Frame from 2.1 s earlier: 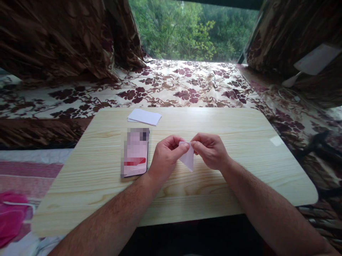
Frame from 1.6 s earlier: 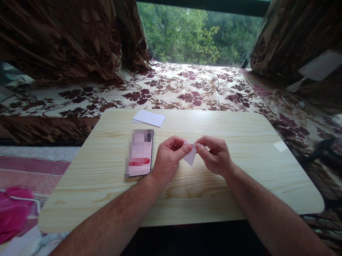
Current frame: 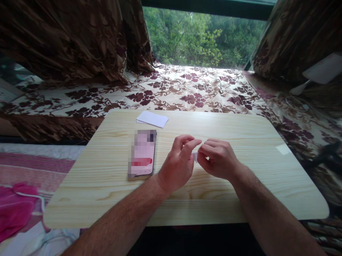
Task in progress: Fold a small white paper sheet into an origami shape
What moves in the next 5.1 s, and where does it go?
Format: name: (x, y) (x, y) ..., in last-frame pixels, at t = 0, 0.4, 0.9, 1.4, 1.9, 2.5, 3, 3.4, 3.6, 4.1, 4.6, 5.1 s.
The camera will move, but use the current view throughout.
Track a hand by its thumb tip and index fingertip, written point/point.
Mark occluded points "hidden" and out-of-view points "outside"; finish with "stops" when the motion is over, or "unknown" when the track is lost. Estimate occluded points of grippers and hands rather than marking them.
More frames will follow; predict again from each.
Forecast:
small folded white paper: (195, 156) (196, 157) (196, 157) (197, 157) (196, 154) (195, 155) (199, 154) (200, 154) (201, 154) (207, 147) (203, 151) (202, 153)
left hand: (190, 155)/(202, 143) (191, 157)/(202, 142) (192, 160)/(205, 143) (197, 149)/(193, 151) (195, 145)/(191, 149) (193, 145)/(189, 149) (196, 146)/(190, 153) (196, 148)/(192, 156) (197, 150)/(191, 157) (195, 156)/(192, 164) (197, 150)/(195, 156) (196, 151)/(194, 157)
right hand: (202, 153)/(205, 160) (199, 155)/(203, 161) (198, 158)/(198, 160) (200, 147)/(199, 152) (201, 146)/(199, 151) (201, 146)/(199, 151) (203, 143)/(202, 149) (204, 143)/(203, 149) (204, 143)/(203, 149) (211, 138)/(211, 143) (206, 141)/(205, 146) (205, 142)/(205, 148)

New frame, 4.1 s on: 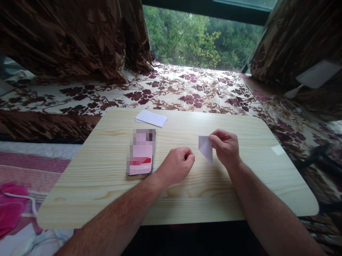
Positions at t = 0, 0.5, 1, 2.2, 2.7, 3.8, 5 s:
small folded white paper: (206, 147) (202, 151) (201, 152) (199, 158) (200, 158) (191, 151) (194, 153)
left hand: (194, 155)/(191, 163) (196, 149)/(194, 156) (196, 150)/(194, 156) (197, 149)/(192, 153) (198, 151)/(193, 154) (192, 146)/(189, 149) (194, 149)/(193, 150)
right hand: (210, 138)/(210, 143) (206, 141)/(204, 146) (204, 142)/(204, 147) (201, 147)/(201, 153) (201, 148)/(201, 153) (200, 157)/(196, 154) (197, 149)/(197, 150)

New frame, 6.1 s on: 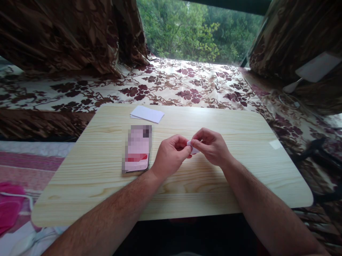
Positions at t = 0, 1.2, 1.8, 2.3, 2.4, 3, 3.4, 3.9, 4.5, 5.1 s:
small folded white paper: (193, 147) (190, 148) (189, 144) (190, 144) (190, 144) (193, 144) (188, 143) stops
left hand: (195, 146)/(191, 147) (190, 141)/(188, 147) (188, 139)/(186, 144) (188, 140)/(186, 144) (188, 140)/(186, 144) (189, 140)/(187, 145) (186, 139)/(184, 143) (183, 137)/(181, 142) (183, 136)/(181, 141) (191, 142)/(190, 147)

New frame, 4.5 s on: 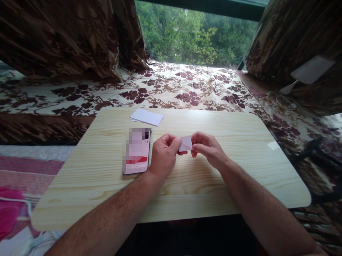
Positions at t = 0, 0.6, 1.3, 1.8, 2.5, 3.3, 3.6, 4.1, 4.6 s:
small folded white paper: (186, 144) (187, 145) (187, 145) (190, 157) (189, 154) (189, 153) (186, 152) (183, 146) (186, 140)
left hand: (182, 138)/(180, 143) (190, 144)/(189, 149) (190, 145)/(188, 151) (191, 149)/(189, 155) (188, 147)/(186, 154) (187, 146)/(186, 153) (186, 144)/(184, 151) (182, 140)/(181, 147) (182, 144)/(181, 134)
right hand: (189, 147)/(191, 146) (191, 143)/(194, 149) (191, 139)/(194, 147) (190, 148)/(192, 151) (189, 147)/(192, 150) (189, 146)/(193, 151) (188, 146)/(193, 153) (188, 145)/(193, 150) (193, 139)/(197, 144)

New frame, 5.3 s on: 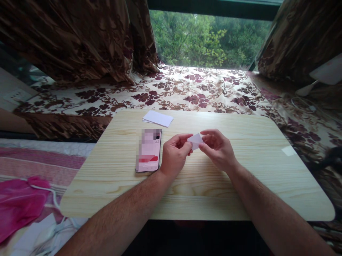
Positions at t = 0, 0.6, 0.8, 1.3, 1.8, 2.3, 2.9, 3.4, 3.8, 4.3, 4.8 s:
small folded white paper: (196, 141) (197, 145) (199, 144) (200, 143) (198, 146) (195, 144) (196, 144) (196, 150) (198, 151) (195, 150) (193, 153)
left hand: (193, 143)/(193, 136) (197, 144)/(196, 140) (195, 143)/(195, 138) (195, 142)/(194, 138) (195, 141)/(195, 143) (193, 140)/(190, 143) (192, 143)/(191, 141) (192, 141)/(193, 141) (200, 148)/(196, 145) (199, 147)/(193, 139) (198, 146)/(189, 136)
right hand: (200, 145)/(201, 135) (199, 150)/(198, 141) (202, 147)/(203, 139) (204, 147)/(204, 137) (203, 142)/(203, 136) (197, 146)/(198, 141) (203, 144)/(202, 141) (201, 147)/(200, 147) (199, 148)/(198, 146) (200, 148)/(202, 151) (197, 152)/(201, 157)

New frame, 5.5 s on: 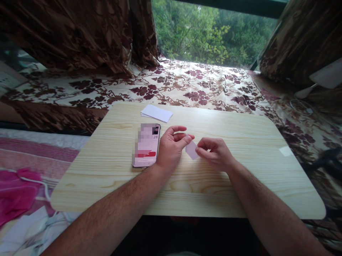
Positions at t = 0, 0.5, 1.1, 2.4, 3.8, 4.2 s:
small folded white paper: (192, 149) (192, 148) (198, 139) (196, 136) (197, 139) (197, 140)
left hand: (193, 137)/(185, 129) (183, 130)/(178, 125) (201, 145)/(199, 143) (193, 137)/(195, 134) (196, 139)/(191, 140) (196, 146)/(194, 140)
right hand: (197, 149)/(199, 155) (198, 150)/(199, 155) (202, 141)/(204, 146) (200, 136)/(204, 148) (204, 137)/(206, 144) (203, 136)/(203, 136)

